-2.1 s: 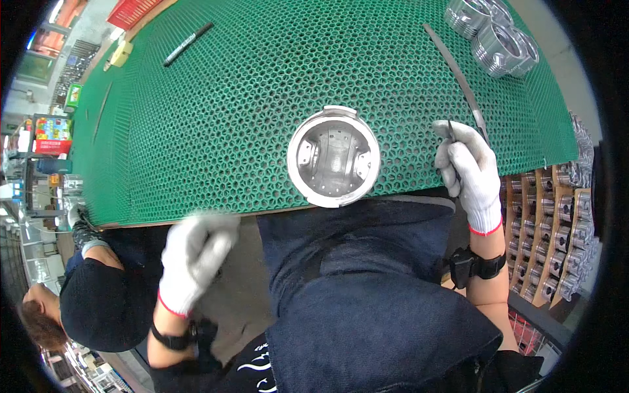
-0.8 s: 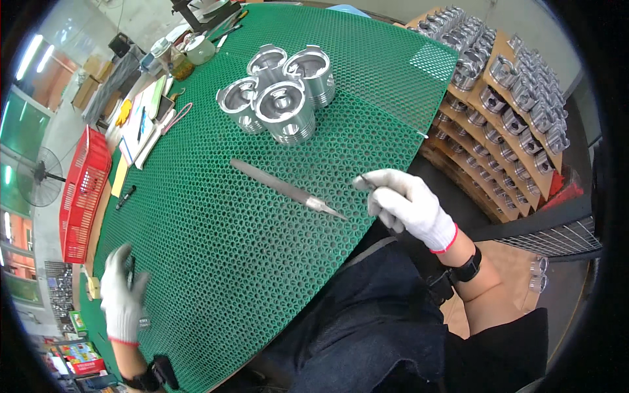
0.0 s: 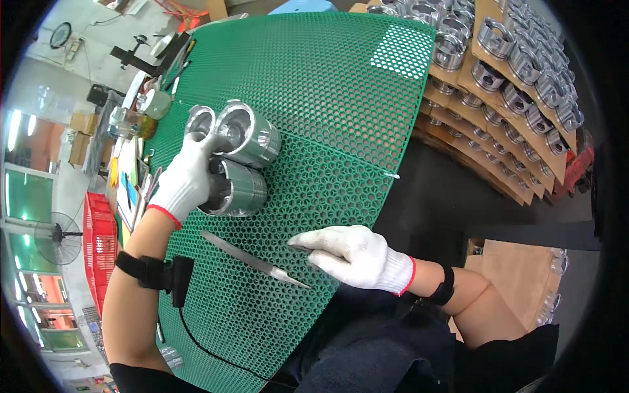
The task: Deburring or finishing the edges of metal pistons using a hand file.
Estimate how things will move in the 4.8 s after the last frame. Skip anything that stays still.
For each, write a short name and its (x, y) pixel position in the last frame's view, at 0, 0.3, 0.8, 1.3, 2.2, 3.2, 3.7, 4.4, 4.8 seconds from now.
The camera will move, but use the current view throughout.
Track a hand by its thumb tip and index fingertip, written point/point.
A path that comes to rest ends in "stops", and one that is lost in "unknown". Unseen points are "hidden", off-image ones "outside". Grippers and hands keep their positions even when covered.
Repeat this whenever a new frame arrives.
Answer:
silver metal piston: (236, 189) (220, 251) (211, 342) (224, 361) (255, 371) (234, 356) (246, 363) (243, 365) (232, 369)
silver metal piston: (249, 135) (227, 182) (190, 321) (200, 329) stops
silver metal piston: (200, 123) (170, 161) (159, 320) (180, 341) stops
small thin deburring tool: (302, 249) (293, 272) (280, 304) (269, 332) hidden hidden (264, 318) stops
left hand: (214, 173)/(224, 142) (196, 235)/(197, 199) (196, 342)/(182, 322) (228, 377)/(214, 372) (279, 390)/(260, 388) (254, 377)/(239, 376) (244, 387)/(239, 377) outside/(239, 379) (262, 383)/(244, 379)
right hand: (311, 258)/(294, 240) (325, 250)/(304, 233) (333, 207)/(319, 188) (274, 340)/(256, 320) (281, 358)/(262, 359) (267, 350)/(251, 348) (266, 325)/(260, 313) (268, 321)/(259, 308) (268, 324)/(261, 308)

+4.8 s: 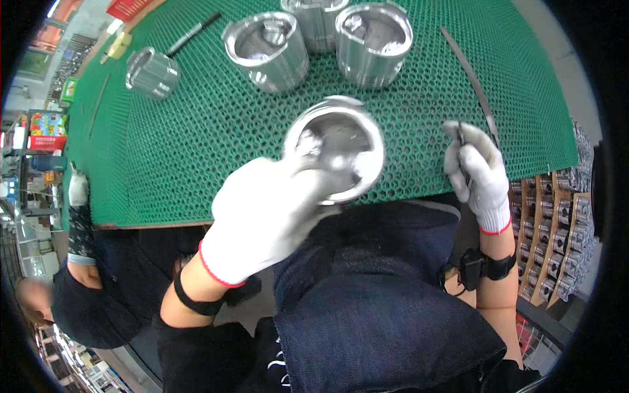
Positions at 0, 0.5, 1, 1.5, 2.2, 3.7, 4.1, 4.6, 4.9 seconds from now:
silver metal piston: (334, 150) (141, 143) (141, 143) (141, 143) hidden hidden hidden hidden hidden
silver metal piston: (266, 52) (266, 52) (306, 152) (305, 182) (336, 142) (343, 165) (336, 163) stops
long flat metal file: (473, 82) (473, 82) (473, 82) (473, 82) (473, 82) (473, 82) (468, 75) (471, 165) (363, 210)
small thin deburring tool: (461, 137) (458, 137) (425, 155) (387, 174) hidden (463, 133) hidden hidden hidden
left hand: (312, 211)/(311, 182) (223, 85)/(236, 54) (299, 133)/(292, 123) (322, 234)/(303, 213) (347, 204)/(340, 178) (290, 301)/(307, 228) (302, 161)/(319, 143) (351, 216)/(332, 186) (336, 208)/(324, 180)
right hand: (462, 146)/(443, 125) (459, 146)/(441, 126) (389, 161)/(372, 138) (400, 193)/(379, 180) (410, 181)/(392, 162) (463, 145)/(446, 125) (484, 120)/(489, 101) (498, 224)/(502, 177) (437, 262)/(400, 228)

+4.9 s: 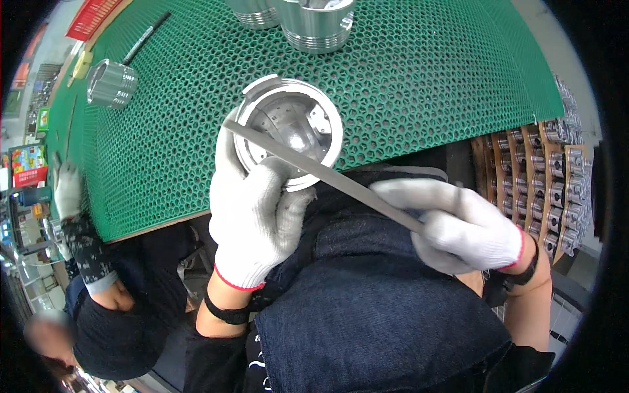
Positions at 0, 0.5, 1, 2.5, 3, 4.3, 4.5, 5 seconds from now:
silver metal piston: (288, 133) (303, 143) (293, 126) (285, 144) (262, 118) (104, 130) stops
silver metal piston: (316, 22) (316, 22) (316, 22) (316, 22) (316, 22) (290, 118) (291, 146) (284, 120)
long flat metal file: (329, 177) (220, 96) (248, 76) (429, 25) (431, 23) (433, 30) stops
left hand: (302, 181)/(284, 152) (322, 203)/(300, 179) (305, 190)/(281, 157) (271, 263)/(240, 154) (234, 181)/(238, 154) (275, 127)/(273, 113) (321, 198)/(322, 180) (268, 175)/(244, 144)
right hand: (424, 224)/(377, 193) (340, 92)/(259, 90) (357, 67)/(290, 65) (458, 67)/(453, 32) (455, 69)/(453, 45) (372, 124)/(331, 97) (375, 167)/(354, 148) (450, 145)/(421, 117)

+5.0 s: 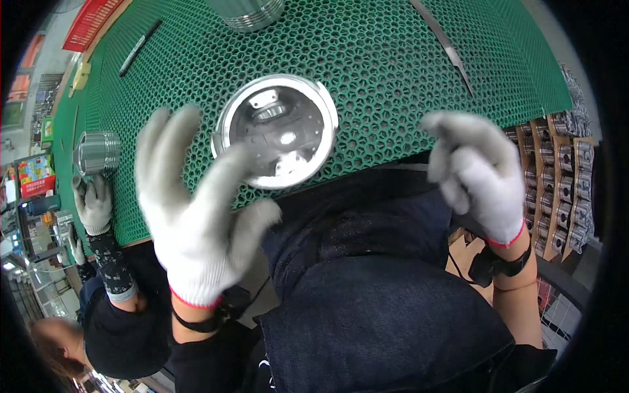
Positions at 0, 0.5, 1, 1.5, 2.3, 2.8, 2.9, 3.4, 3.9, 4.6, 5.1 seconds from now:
silver metal piston: (275, 131) (309, 113) (316, 141) (322, 130) (322, 116) (126, 137) (108, 143) stops
silver metal piston: (248, 13) (248, 13) (248, 13) (248, 13) (248, 13) (248, 13) (248, 13) (259, 118) (265, 151) (265, 102) (281, 121)
small thin deburring tool: hidden (380, 149) (434, 70) (442, 76) (438, 72) (439, 81) (442, 76) (362, 88) (338, 168) (386, 115) (410, 88)
left hand: (261, 188)/(234, 158) (338, 183)/(334, 152) (306, 120)/(328, 64) (232, 135)/(280, 93) (305, 180)/(303, 132) (128, 97)/(113, 63) (219, 24)/outside (235, 104)/(230, 93) (297, 199)/(297, 182) (284, 154)/(277, 135) (257, 179)/(265, 149)
right hand: (455, 150)/(423, 120) (402, 155)/(377, 140) (443, 80)/(420, 66) (450, 84)/(427, 72) (447, 81)/(424, 66) (446, 93)/(422, 76) (450, 90)/(427, 67) (386, 112)/(355, 78) (364, 164)/(342, 152) (380, 117)/(344, 99) (424, 99)/(400, 90)

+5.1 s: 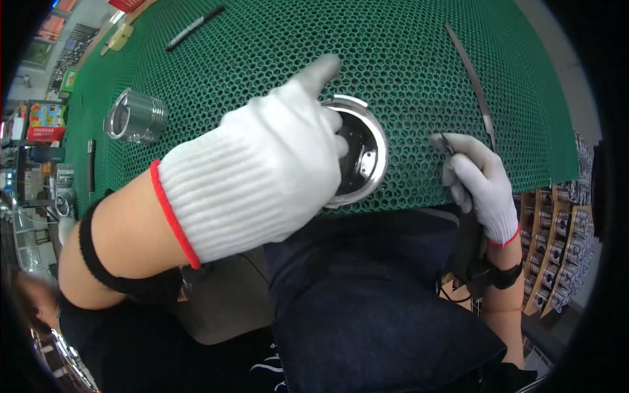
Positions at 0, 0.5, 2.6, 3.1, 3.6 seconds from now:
silver metal piston: (342, 151) (335, 156) (242, 173) (94, 154) (94, 154)
small thin deburring tool: (447, 145) (472, 144) (455, 90) stops
left hand: (299, 197)/(313, 170) (335, 104)/(395, 55) (295, 199)/(278, 169) (142, 145)/(113, 127) (196, 199)/(174, 152)
right hand: (456, 157)/(436, 142) (476, 151)/(453, 133) unknown

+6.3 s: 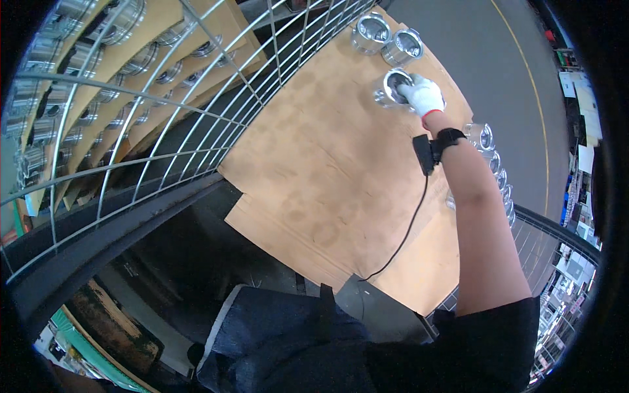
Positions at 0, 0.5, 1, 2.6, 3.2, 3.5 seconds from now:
small thin deburring tool: outside outside outside outside (133, 389) outside
bunch of four silver pistons: (398, 69) (381, 55) (372, 92) outside stops
right hand: (401, 87)/(407, 81) (368, 66)/(377, 36) (363, 104)/(367, 83) outside (128, 375)/(124, 376) (126, 386)/(118, 384)

